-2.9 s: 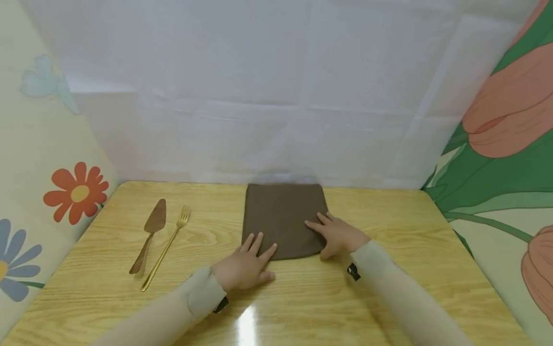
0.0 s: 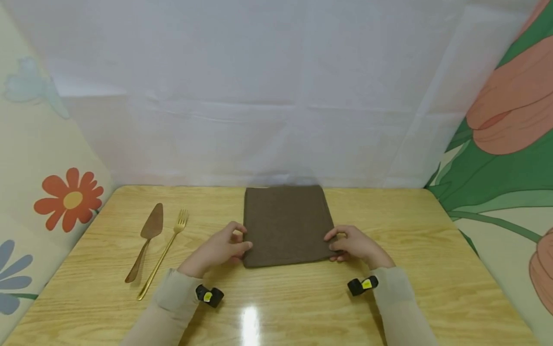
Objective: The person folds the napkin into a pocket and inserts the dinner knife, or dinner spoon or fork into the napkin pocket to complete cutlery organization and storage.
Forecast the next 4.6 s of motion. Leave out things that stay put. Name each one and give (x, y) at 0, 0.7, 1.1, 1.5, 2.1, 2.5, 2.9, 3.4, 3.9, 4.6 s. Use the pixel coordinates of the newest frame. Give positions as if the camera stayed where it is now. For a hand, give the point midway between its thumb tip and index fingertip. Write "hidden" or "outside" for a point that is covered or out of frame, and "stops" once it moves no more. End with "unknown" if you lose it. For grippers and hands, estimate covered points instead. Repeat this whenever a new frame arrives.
left hand: (232, 238) (233, 238) (243, 258) (244, 260) (240, 246) (240, 239) (233, 242) (232, 238) (225, 241) (227, 236)
right hand: (308, 242) (308, 234) (307, 236) (306, 236) (307, 239) (312, 234) (313, 237) (314, 235) (319, 234) (312, 230)

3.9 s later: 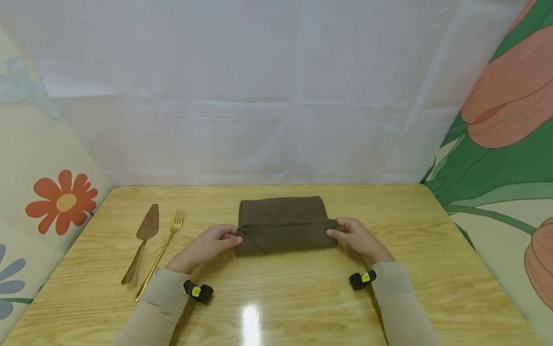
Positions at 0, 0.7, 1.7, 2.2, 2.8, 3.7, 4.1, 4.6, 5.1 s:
left hand: (222, 240) (224, 235) (225, 231) (226, 231) (227, 234) (225, 231) (225, 231) (225, 227) (226, 213)
right hand: (317, 232) (309, 228) (308, 229) (307, 229) (307, 230) (306, 223) (306, 225) (309, 219) (305, 205)

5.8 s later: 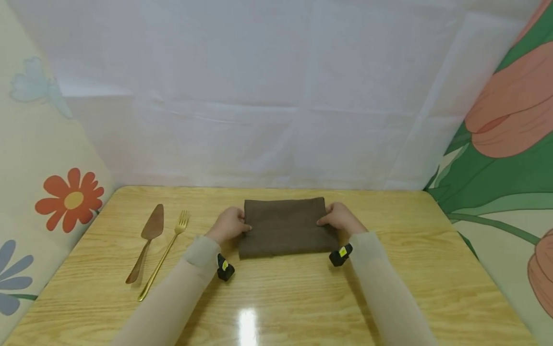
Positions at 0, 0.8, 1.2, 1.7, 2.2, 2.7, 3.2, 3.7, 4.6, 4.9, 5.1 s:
brown cloth napkin: (287, 228) (288, 228) (289, 231) (290, 238) (288, 240) stops
left hand: (230, 226) (233, 228) (233, 229) (230, 234) (233, 240) (230, 249) (226, 247) (230, 249) (238, 251) (237, 249) (238, 239)
right hand: (304, 221) (307, 221) (313, 226) (317, 226) (302, 232) (306, 244) (304, 246) (302, 246) (298, 243) (299, 243) (296, 236)

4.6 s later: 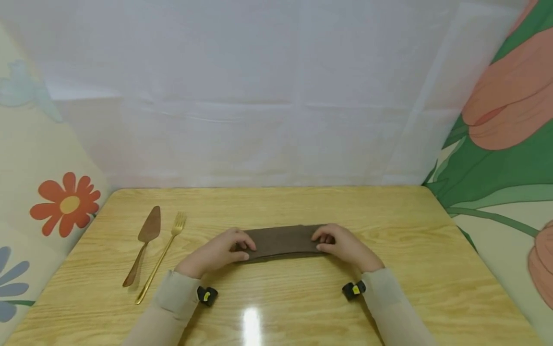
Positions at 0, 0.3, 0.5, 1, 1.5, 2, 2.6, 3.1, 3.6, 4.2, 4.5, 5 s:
left hand: (236, 251) (235, 249) (235, 239) (267, 241) (257, 242) (241, 242) (227, 248) (226, 249) (232, 241) (228, 243) stops
right hand: (296, 242) (297, 241) (294, 235) (276, 234) (276, 238) (280, 238) (270, 233) (244, 247) (241, 249) (243, 238) (240, 235) (238, 243)

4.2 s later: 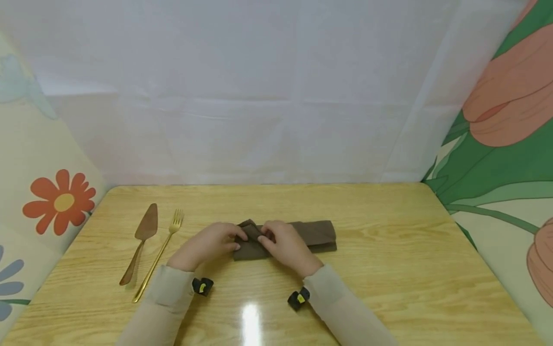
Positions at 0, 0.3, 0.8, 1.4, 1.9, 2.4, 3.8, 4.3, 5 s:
right hand: (241, 236) (239, 233) (237, 241) (239, 246) (234, 242) (235, 247) (233, 252) stops

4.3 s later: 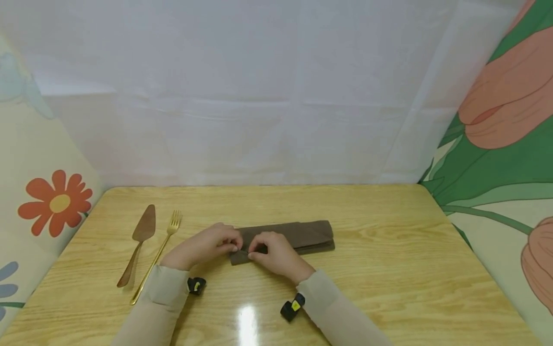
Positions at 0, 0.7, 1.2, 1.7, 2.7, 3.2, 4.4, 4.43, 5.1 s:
right hand: (232, 253) (231, 257) (233, 252) (235, 252) (236, 253) (238, 252) (252, 249) (255, 248) (289, 242)

